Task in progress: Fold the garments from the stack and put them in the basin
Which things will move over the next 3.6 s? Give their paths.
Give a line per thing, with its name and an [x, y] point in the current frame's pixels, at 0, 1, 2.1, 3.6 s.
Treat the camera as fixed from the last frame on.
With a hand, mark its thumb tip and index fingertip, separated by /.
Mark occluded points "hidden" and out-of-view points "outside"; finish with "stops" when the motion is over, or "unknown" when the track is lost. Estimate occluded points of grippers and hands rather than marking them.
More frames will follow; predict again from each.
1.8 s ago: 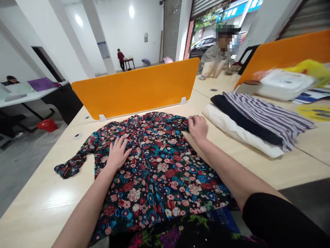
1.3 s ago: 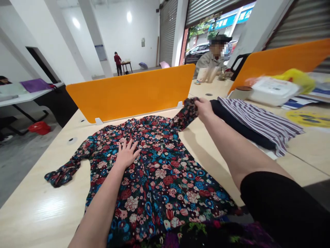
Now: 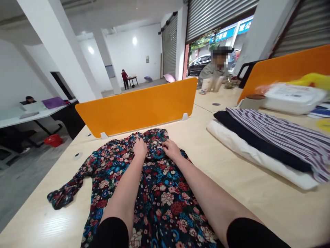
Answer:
dark floral shirt: [148, 189] [147, 199] [148, 198] [150, 195]
left hand: [145, 142]/[143, 141] [118, 160]/[115, 161] [121, 163]/[117, 171] [135, 167]/[130, 156]
right hand: [164, 147]/[162, 147] [168, 147]/[165, 148] [167, 147]/[164, 147] [157, 140]/[153, 139]

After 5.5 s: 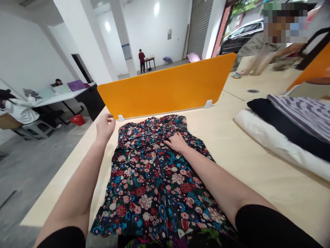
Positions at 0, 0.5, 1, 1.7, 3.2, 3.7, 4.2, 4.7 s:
left hand: [116, 120]/[115, 116] [130, 147]/[125, 139] unknown
right hand: [163, 140]/[165, 139] [164, 135]/[169, 123] [167, 125]/[168, 125] [168, 131]/[170, 133] [161, 136]/[164, 128] [165, 136]/[168, 127] [178, 149]/[178, 138] [282, 221]/[286, 217]

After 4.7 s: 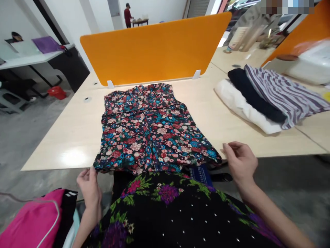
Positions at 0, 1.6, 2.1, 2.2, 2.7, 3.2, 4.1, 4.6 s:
dark floral shirt: [147, 127] [147, 134] [141, 130] [140, 115] [141, 109] [143, 128] [145, 137] [145, 136]
left hand: [94, 166]/[92, 167] [108, 168]/[107, 157] [89, 145]/[87, 140] [83, 120]/[83, 116] [105, 116]/[97, 116] [100, 143]/[100, 142] [121, 114]/[119, 114] [115, 106]/[115, 104]
right hand: [223, 145]/[226, 145] [216, 159]/[203, 151] [209, 121]/[198, 121] [197, 89]/[190, 92] [172, 98]/[173, 98] [187, 128]/[182, 128] [153, 107]/[153, 106] [156, 101]/[154, 99]

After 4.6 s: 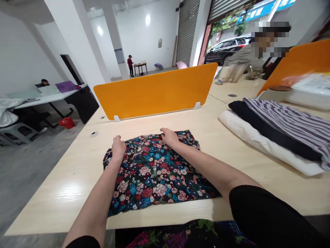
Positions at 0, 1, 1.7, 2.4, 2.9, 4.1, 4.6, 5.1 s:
dark floral shirt: [154, 172] [153, 174] [153, 174] [120, 188] [128, 191] [138, 188] [136, 190] [139, 188]
left hand: [122, 141]/[122, 139] [114, 150]/[109, 144] [157, 162]/[153, 150] unknown
right hand: [163, 135]/[161, 132] [181, 132]/[181, 128] [179, 157]/[176, 149] [121, 153]/[118, 147] [159, 180]/[157, 172] [178, 154]/[182, 155] [176, 172]/[170, 154] [183, 152]/[178, 147]

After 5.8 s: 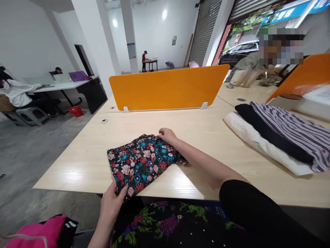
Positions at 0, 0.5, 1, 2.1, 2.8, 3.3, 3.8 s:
dark floral shirt: [142, 162] [142, 164] [128, 182] outside outside hidden hidden
purple and white striped garment: [294, 127] [294, 127] [294, 127] [294, 127] [294, 127] [294, 127] [329, 124]
left hand: [127, 184]/[125, 183] [120, 181]/[113, 177] [120, 178]/[114, 169] outside unknown
right hand: [159, 134]/[159, 134] [165, 149]/[166, 147] unknown

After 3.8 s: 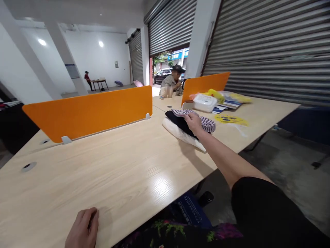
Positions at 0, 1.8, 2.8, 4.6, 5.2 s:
purple and white striped garment: [199, 121] [112, 175] [96, 179] [103, 181] [105, 177]
left hand: [96, 214]/[97, 211] [77, 181]/[78, 182] [89, 181]/[96, 176] [48, 187]/[44, 184] [45, 229]/[54, 218]
right hand: [184, 115]/[186, 120] [133, 150]/[135, 152] [125, 164]/[123, 159] [133, 144]/[133, 143] [140, 157]/[141, 158]

